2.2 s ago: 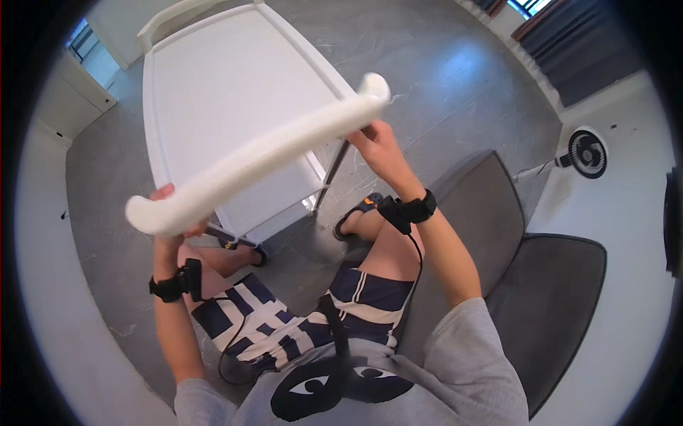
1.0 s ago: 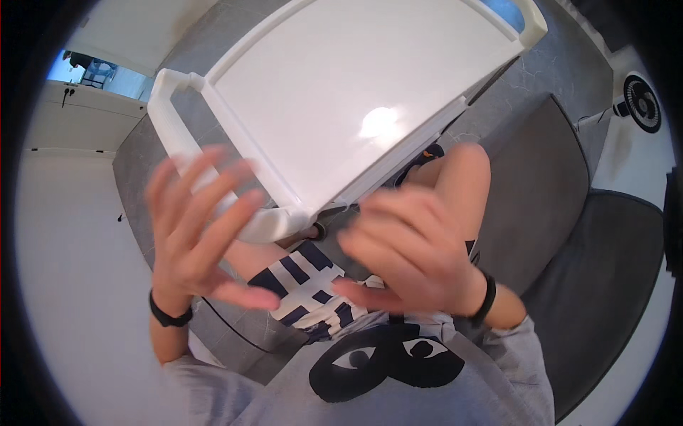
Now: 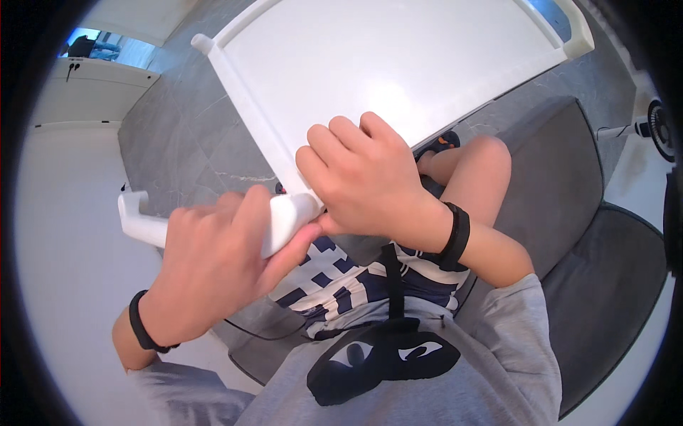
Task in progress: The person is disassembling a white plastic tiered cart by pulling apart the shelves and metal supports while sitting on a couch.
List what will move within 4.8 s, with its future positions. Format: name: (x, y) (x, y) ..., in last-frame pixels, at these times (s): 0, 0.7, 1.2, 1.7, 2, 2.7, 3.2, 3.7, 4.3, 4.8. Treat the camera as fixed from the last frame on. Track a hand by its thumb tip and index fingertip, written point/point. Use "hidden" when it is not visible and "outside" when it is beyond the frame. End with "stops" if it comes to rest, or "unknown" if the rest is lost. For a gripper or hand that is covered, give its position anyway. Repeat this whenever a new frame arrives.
white plastic tiered cart: (374, 69) (379, 72) (388, 61) (394, 62) (394, 62) (398, 50) (374, 57) (334, 42) (374, 47) (289, 64)
white plastic cart handle: (197, 232) (192, 202) (256, 264) (295, 296) (423, 284) (579, 238) stops
white plastic cart handle: (574, 17) (575, 23) (573, 16) (585, 30) (585, 30) outside outside outside (553, 67) (464, 84)
left hand: (306, 234)/(256, 222) (293, 245)/(268, 207) unknown
right hand: (311, 205)/(337, 174) (316, 206)/(341, 177) (316, 180)/(346, 143) (358, 317)/(352, 290) (414, 277)/(423, 264) (537, 158)/(550, 146) (493, 64)/(506, 54) (429, 75)/(435, 72) (423, 125)/(432, 124) (335, 168)/(333, 150)

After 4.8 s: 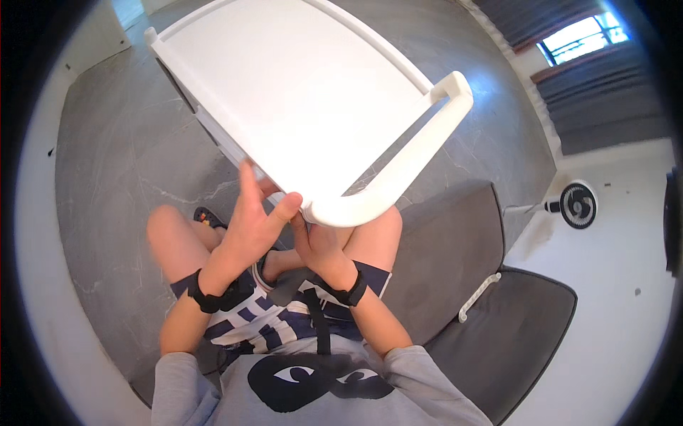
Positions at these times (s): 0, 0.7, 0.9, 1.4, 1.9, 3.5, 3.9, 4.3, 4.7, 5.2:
white plastic tiered cart: (293, 101) (243, 137) (255, 145) (281, 147) (266, 130) (284, 122) (265, 144) (282, 143) (285, 143) (276, 147)
white plastic cart handle: (416, 165) (399, 178) (410, 179) (452, 185) (463, 221) (479, 166) (418, 180) (457, 228) (461, 204) (613, 223)
left hand: (288, 192)/(286, 168) (264, 221)/(305, 235) (284, 217)/(315, 237) (311, 227)/(330, 226) (244, 223)/(291, 218) (153, 196)/(191, 189) (301, 257)/(292, 227) (404, 230)/(380, 185) (401, 234)/(379, 195) (398, 231)/(377, 193)
right hand: (296, 212)/(299, 196) (297, 257)/(326, 233) (308, 264)/(343, 247) (359, 294)/(378, 276) (389, 343)/(424, 313) (408, 179)/(424, 139) (388, 192)/(413, 164) (403, 233)/(434, 211) (417, 229)/(430, 202) (609, 190)/(617, 162)

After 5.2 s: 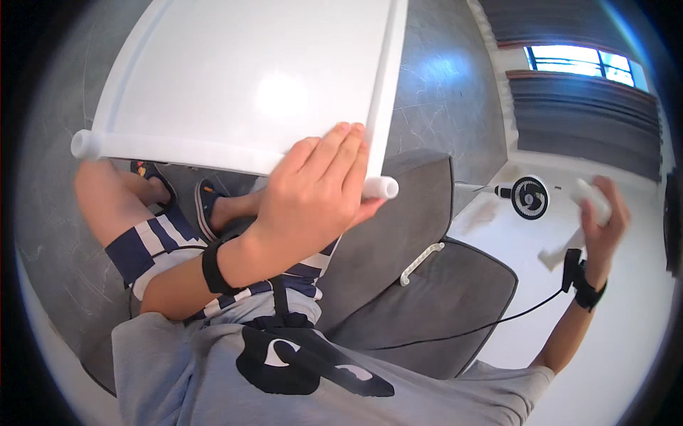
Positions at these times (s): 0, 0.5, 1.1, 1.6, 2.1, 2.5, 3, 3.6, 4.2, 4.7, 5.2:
white plastic tiered cart: (251, 75) (263, 74) (299, 47) (298, 34) (317, 28) (325, 18) (270, 83) (275, 88) (299, 50) (345, 44) (306, 31)
white plastic cart handle: (582, 224) (399, 259) (371, 283) stops
left hand: (375, 192)/(359, 147) (160, 232)/(162, 202) (128, 149)/(114, 117) (306, 188)/(320, 147) outside (215, 61)/(203, 62) (268, 212)/(261, 198) (281, 220)/(283, 204) (318, 165)/(317, 146) (263, 46)/(249, 37) (269, 140)/(261, 138)
right hand: (582, 195)/(594, 175) (404, 238)/(418, 223) (314, 148)/(335, 135) (351, 96)/(358, 82) (358, 141)/(368, 134) (414, 92)/(425, 91) (324, 162)/(318, 147) (307, 163)/(320, 149) (304, 162)/(308, 149) (411, 125)/(403, 114) (350, 161)/(334, 146)

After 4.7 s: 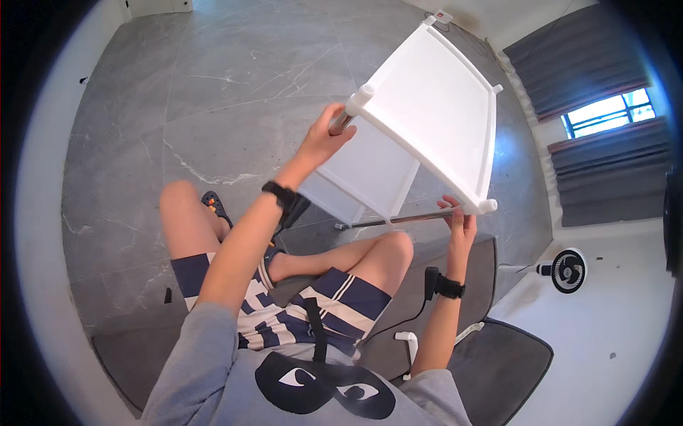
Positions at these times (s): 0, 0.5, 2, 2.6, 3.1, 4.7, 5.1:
white plastic tiered cart: (411, 138) (388, 130) (388, 154) (383, 152) (391, 151) (361, 165) (391, 152)
left hand: (349, 130)/(338, 120) (347, 207)/(342, 204) (367, 222)/(356, 226) (365, 221)/(356, 223) (371, 224)/(361, 226) (393, 243)/(390, 236) (382, 247)/(375, 237)
right hand: (460, 208)/(455, 198) (409, 237)/(397, 222) (376, 199)/(381, 188) (415, 185)/(402, 174) (438, 184)/(422, 166) (426, 230)/(457, 234) (443, 236)/(450, 236)

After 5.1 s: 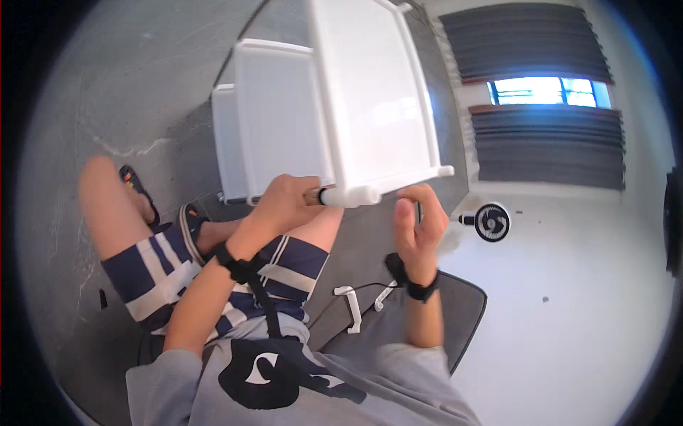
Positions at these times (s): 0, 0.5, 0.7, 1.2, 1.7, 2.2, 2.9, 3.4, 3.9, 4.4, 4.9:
white plastic tiered cart: (336, 106) (354, 112) (360, 113) (334, 103) (333, 99) (359, 96) (363, 86) (330, 123) (305, 148) stops
left hand: (327, 209)/(318, 198) (324, 203)/(309, 203) (313, 200)/(302, 197) (314, 212)/(308, 209) (292, 212)/(291, 195) (268, 109)/(264, 93) (297, 64)/(281, 66) (309, 228)/(309, 208) (342, 258)/(341, 245) (345, 260)/(343, 250) (336, 258)/(329, 249)
right hand: (400, 198)/(405, 198) (449, 166)/(442, 156) (464, 157)/(452, 147) (444, 153)/(436, 145) (280, 219)/(296, 202) (361, 166)/(361, 163) (395, 162)/(400, 161) (344, 218)/(379, 212) (344, 255)/(377, 248) (355, 264)/(384, 255) (348, 257)/(373, 244)

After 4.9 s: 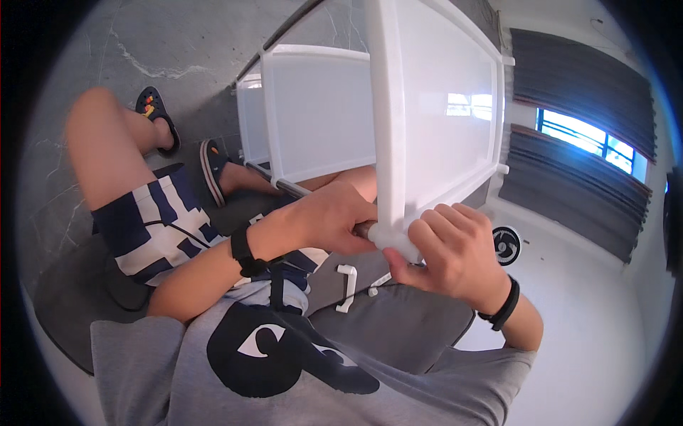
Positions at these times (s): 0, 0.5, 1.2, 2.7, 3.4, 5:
white plastic tiered cart: (379, 117) (363, 108) (364, 115) (469, 104) (423, 113) (406, 68)
left hand: (373, 244)/(369, 232) (372, 223)/(361, 221) (377, 228)/(362, 222) (428, 202)/(460, 190) (413, 239)/(452, 221) outside
right hand: (395, 251)/(426, 245) (406, 223)/(400, 211) (409, 231)/(397, 214) (367, 158)/(365, 165) (364, 224)/(348, 213) (352, 156)/(348, 166)

